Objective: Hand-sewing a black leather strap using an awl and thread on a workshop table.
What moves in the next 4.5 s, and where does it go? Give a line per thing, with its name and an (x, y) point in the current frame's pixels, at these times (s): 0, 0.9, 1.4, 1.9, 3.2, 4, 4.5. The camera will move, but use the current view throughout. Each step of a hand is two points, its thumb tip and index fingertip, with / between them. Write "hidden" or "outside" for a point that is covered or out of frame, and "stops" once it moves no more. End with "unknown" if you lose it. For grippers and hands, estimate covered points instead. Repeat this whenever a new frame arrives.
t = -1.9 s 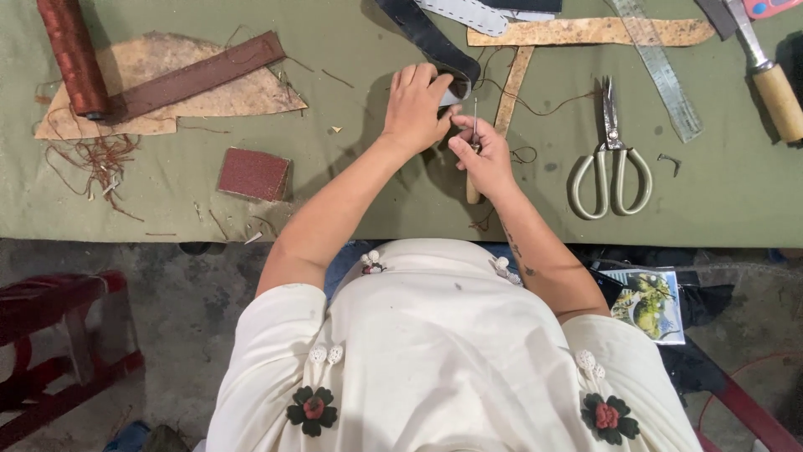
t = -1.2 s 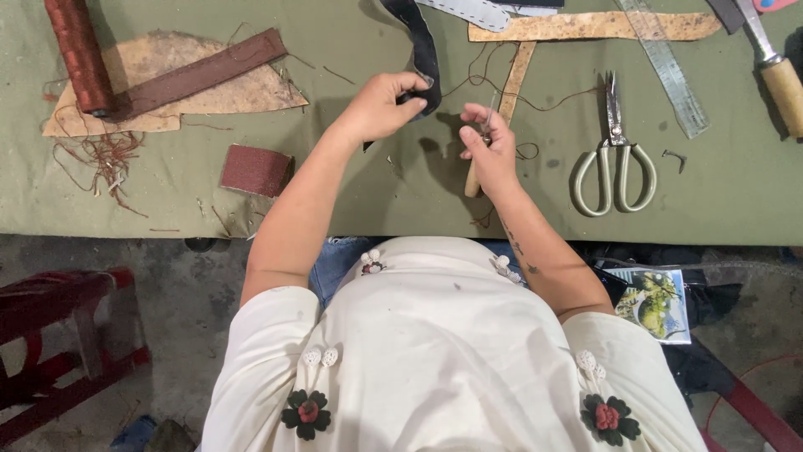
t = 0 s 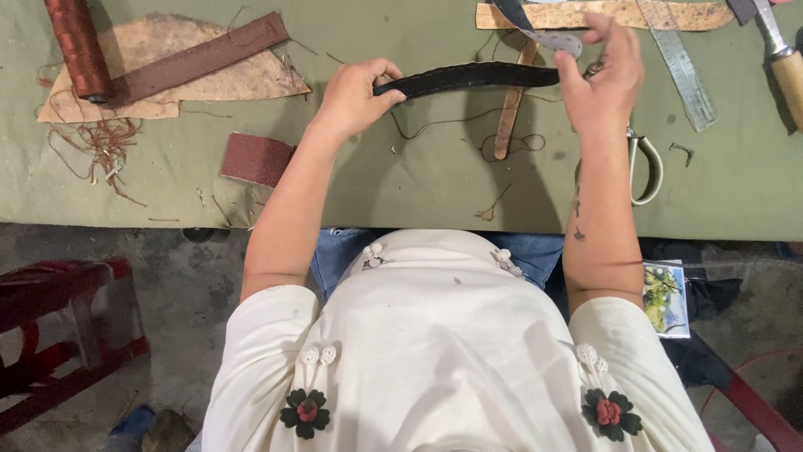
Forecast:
black leather strap with grey backing: (527, 75) (478, 55) stops
wooden-handled awl: (595, 68) (429, 129) stops
right hand: (562, 56)/(586, 23) (433, 138)/(424, 108) (426, 140)/(419, 113) stops

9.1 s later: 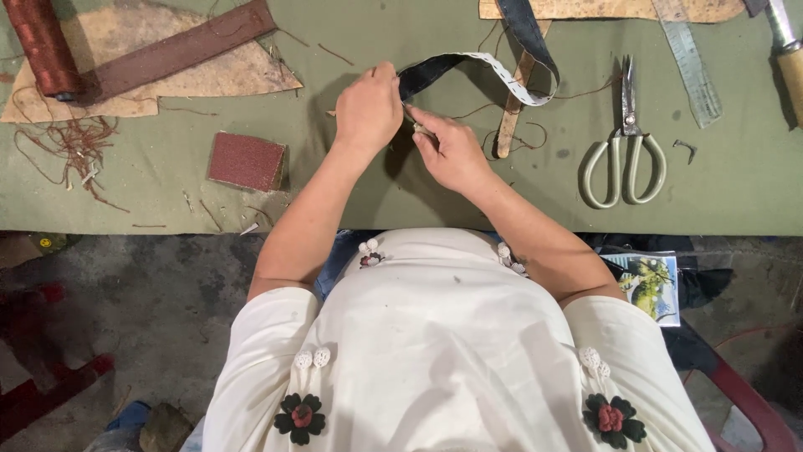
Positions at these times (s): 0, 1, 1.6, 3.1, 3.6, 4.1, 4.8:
black leather strap with grey backing: (482, 56) (482, 47) stops
wooden-handled awl: (420, 128) (429, 129) (433, 124) stops
long brown sewing thread: (479, 108) (479, 108) (391, 111) (299, 119) (287, 122) (410, 65) (347, 99)
left hand: (392, 82)/(387, 88) (411, 99)/(412, 99) (370, 124)/(370, 123) (169, 99)/(164, 87) (412, 95)/(429, 92) (403, 57)/(408, 63) (302, 110)/(308, 107)
right hand: (418, 135)/(409, 110) (428, 130)/(418, 102) (435, 131)/(430, 105) stops

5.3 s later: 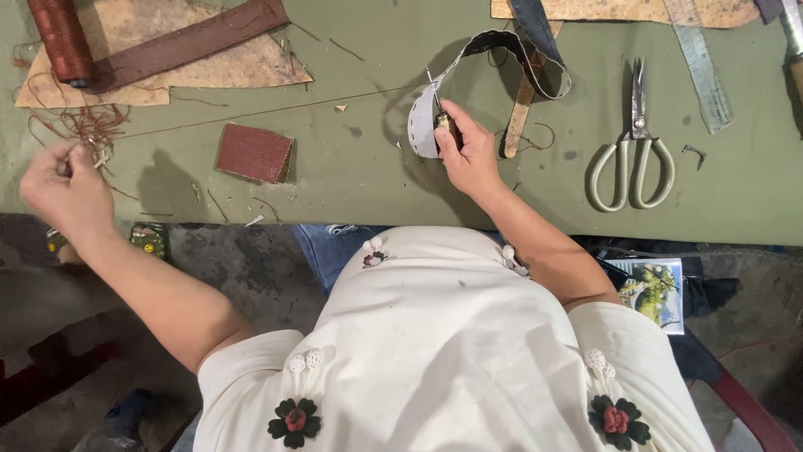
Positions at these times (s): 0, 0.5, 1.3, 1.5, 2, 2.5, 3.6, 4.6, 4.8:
wooden-handled awl: (444, 121) (444, 120) (451, 117) (450, 116) (451, 120) (444, 123) (450, 132) (458, 132) (458, 132)
long brown sewing thread: (257, 114) (288, 117) stops
right hand: (441, 129)/(441, 103) (439, 128)/(442, 102) (449, 124)/(447, 99) (447, 127)/(449, 100) (445, 131)/(449, 104) (438, 134)/(438, 94) (447, 144)/(441, 110) (453, 144)/(453, 115) (454, 144)/(453, 117)

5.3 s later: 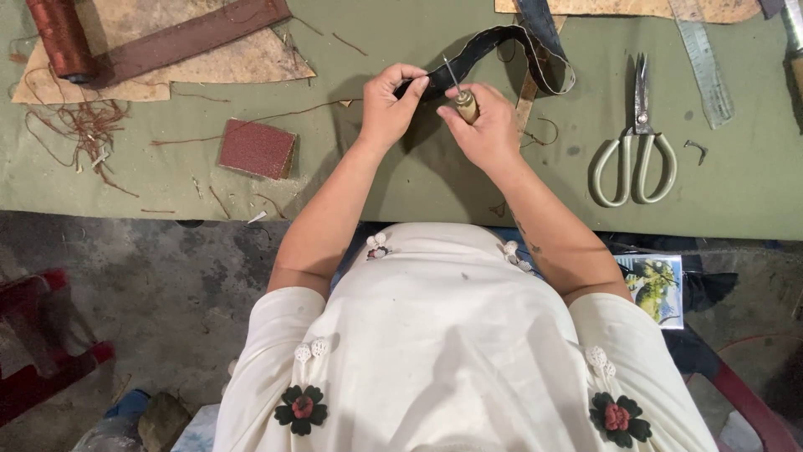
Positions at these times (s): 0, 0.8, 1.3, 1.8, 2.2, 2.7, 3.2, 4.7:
wooden-handled awl: (464, 102) (463, 86) (479, 119) (460, 135) (462, 130) (458, 135) (456, 121) (463, 113)
long brown sewing thread: (289, 113) (289, 113) (289, 113) (289, 113) (289, 113) (289, 113) (289, 113) (308, 118)
left hand: (423, 79)/(425, 80) (426, 81)/(428, 85) (424, 79)/(427, 83) (423, 78)/(426, 82) (422, 76)/(426, 80) (422, 76)/(425, 80) (423, 78)/(426, 79) (437, 94)/(437, 88)
right hand: (443, 110)/(451, 98) (440, 90)/(441, 98) (458, 126)/(462, 115) (455, 145)/(457, 126) (457, 138)/(459, 119) (454, 145)/(454, 127) (449, 128)/(451, 107) (458, 122)/(457, 101)

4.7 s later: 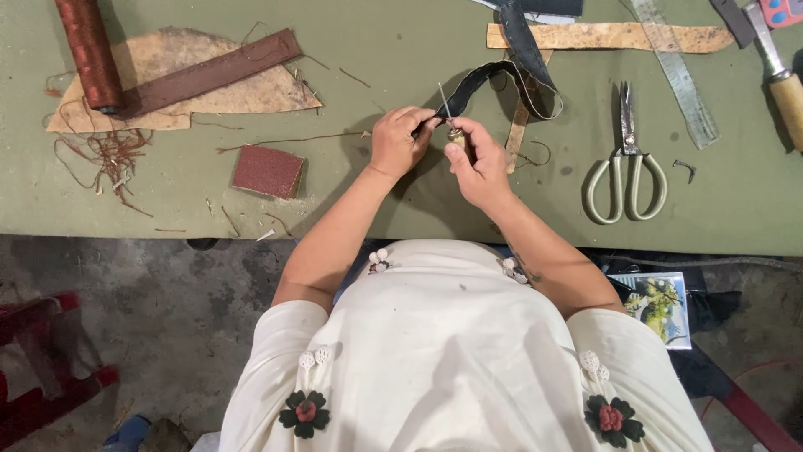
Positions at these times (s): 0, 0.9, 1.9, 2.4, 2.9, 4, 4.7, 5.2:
black leather strap with grey backing: (494, 68) (489, 68) (349, 113) (348, 117) (340, 103) (344, 121) stops
wooden-handled awl: (457, 136) (691, 119) (475, 146) (470, 145) (489, 130) (462, 149) stops
long brown sewing thread: (314, 138) (575, 99) (382, 80) stops
left hand: (434, 120)/(434, 115) (418, 104)/(418, 105) (425, 133)/(406, 103) (434, 138)/(444, 124) (432, 139)/(424, 140) (433, 116)/(439, 108) stops
right hand: (453, 144)/(452, 125) (677, 107)/(728, 73) (453, 162)/(462, 131) (451, 159)/(458, 123) (467, 143)/(474, 113) (461, 159)/(458, 134) stops

